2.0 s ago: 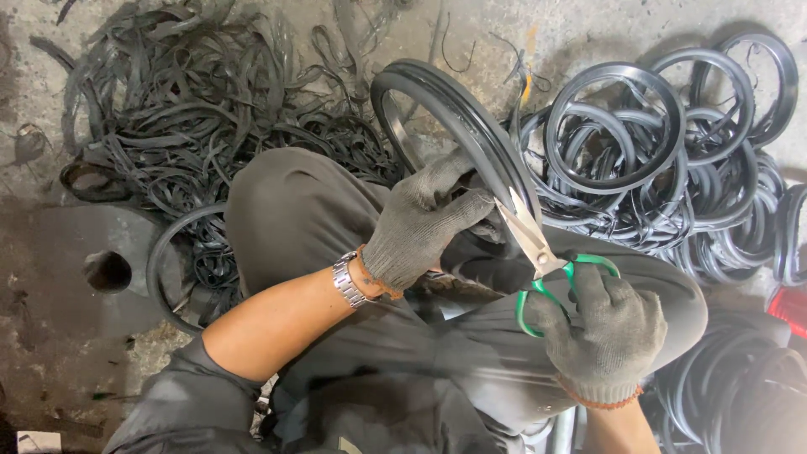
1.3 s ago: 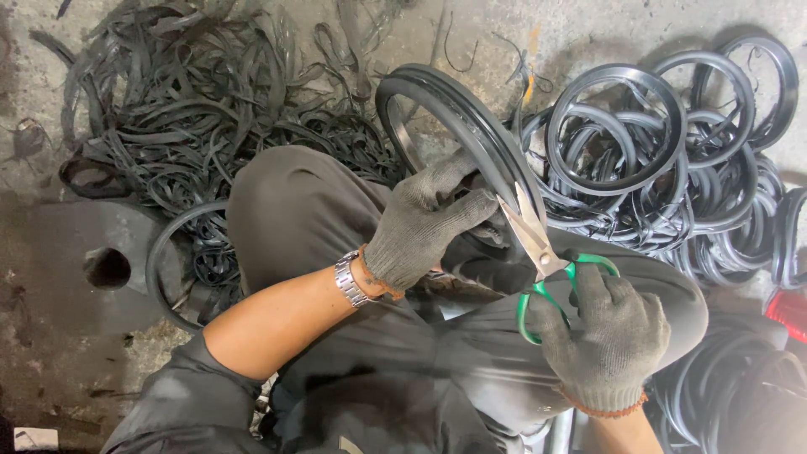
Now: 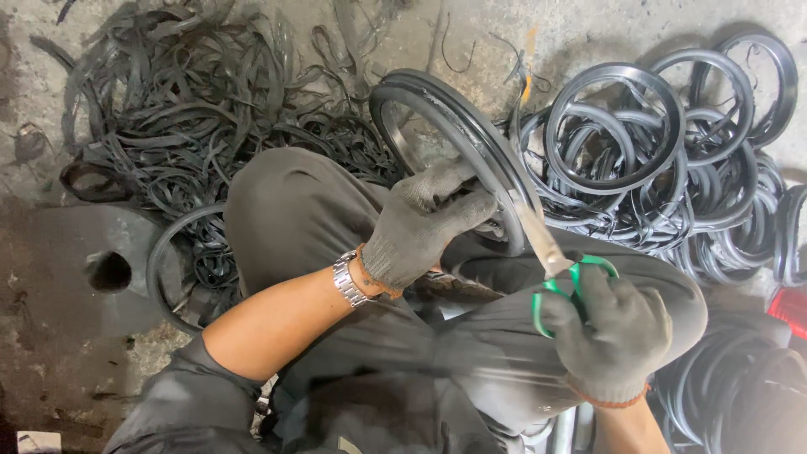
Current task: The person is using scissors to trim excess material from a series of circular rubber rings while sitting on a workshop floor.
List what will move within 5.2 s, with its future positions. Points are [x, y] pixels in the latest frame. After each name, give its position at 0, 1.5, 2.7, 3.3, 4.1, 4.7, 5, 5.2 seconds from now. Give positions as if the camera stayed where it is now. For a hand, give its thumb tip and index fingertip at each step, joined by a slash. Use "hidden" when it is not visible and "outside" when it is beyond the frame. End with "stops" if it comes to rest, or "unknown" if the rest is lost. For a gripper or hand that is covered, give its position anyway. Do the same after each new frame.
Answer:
black rubber ring: [454, 161] [460, 163] [458, 161] [450, 158] [452, 158] [463, 164] [475, 186] [477, 190]
green-handled scissors: [557, 266] [562, 268] [560, 270] [577, 268] [558, 268] [558, 254] [637, 192] [594, 246]
left hand: [487, 205]/[496, 175] [486, 194]/[497, 154] [486, 196]/[494, 164] [482, 191]/[496, 161] [486, 194]/[493, 158] [502, 217]/[512, 189] [508, 232]/[520, 210] [496, 218]/[512, 182]
right hand: [543, 292]/[586, 265] [552, 298]/[587, 266] [545, 299]/[588, 269] [570, 296]/[603, 270] [545, 297]/[588, 270] [540, 286]/[578, 265] [626, 237]/[635, 218] [575, 275]/[609, 262]

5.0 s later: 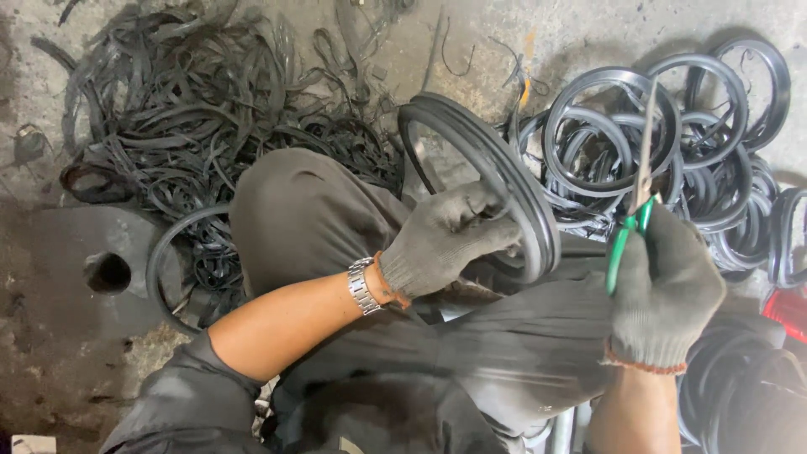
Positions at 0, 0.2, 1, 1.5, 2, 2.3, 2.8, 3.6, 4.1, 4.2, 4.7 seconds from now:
black rubber ring: [479, 188] [481, 193] [472, 179] [468, 172] [463, 158] [468, 174] [463, 165] [461, 171] [462, 169] [462, 168] [456, 164]
green-handled scissors: [639, 195] [596, 249] [557, 267] [584, 255] [561, 278] [556, 274] [587, 266] [563, 274] [557, 277] [555, 276] [574, 270]
left hand: [512, 234]/[523, 212] [501, 220]/[515, 184] [496, 215]/[506, 206] [490, 202]/[495, 167] [488, 198]/[505, 183] [482, 192]/[499, 182] [485, 197]/[498, 176] [474, 186]/[487, 162] [472, 185]/[483, 159] stops
right hand: [629, 240]/[637, 221] [577, 277]/[611, 264] [538, 297]/[591, 273] [577, 285]/[598, 261] [539, 311]/[591, 277] [536, 307]/[587, 274] [574, 294]/[599, 272] [552, 299]/[593, 272] [542, 308]/[583, 276] [536, 308]/[584, 276] [566, 297]/[594, 272]

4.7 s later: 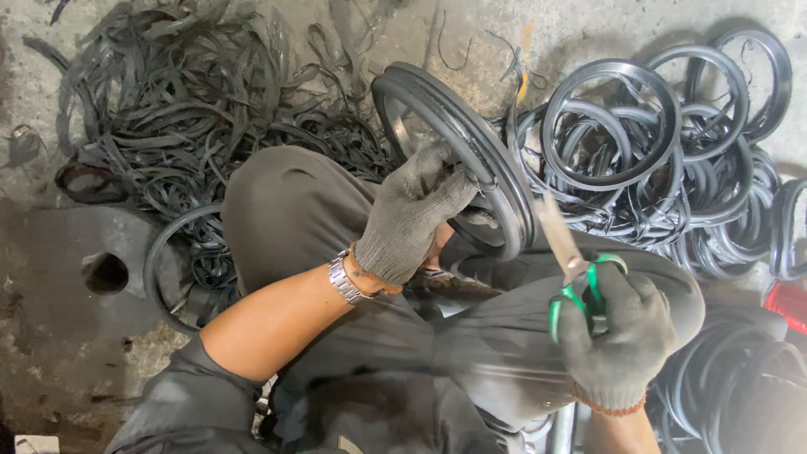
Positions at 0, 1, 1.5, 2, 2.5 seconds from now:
left hand: [469, 182]/[479, 155] [481, 191]/[494, 169] [483, 194]/[497, 170] [488, 201]/[499, 181] [492, 204]/[502, 184]
right hand: [565, 296]/[594, 271] [545, 299]/[588, 269] [555, 296]/[588, 275] [553, 303]/[595, 273] [548, 298]/[592, 271]

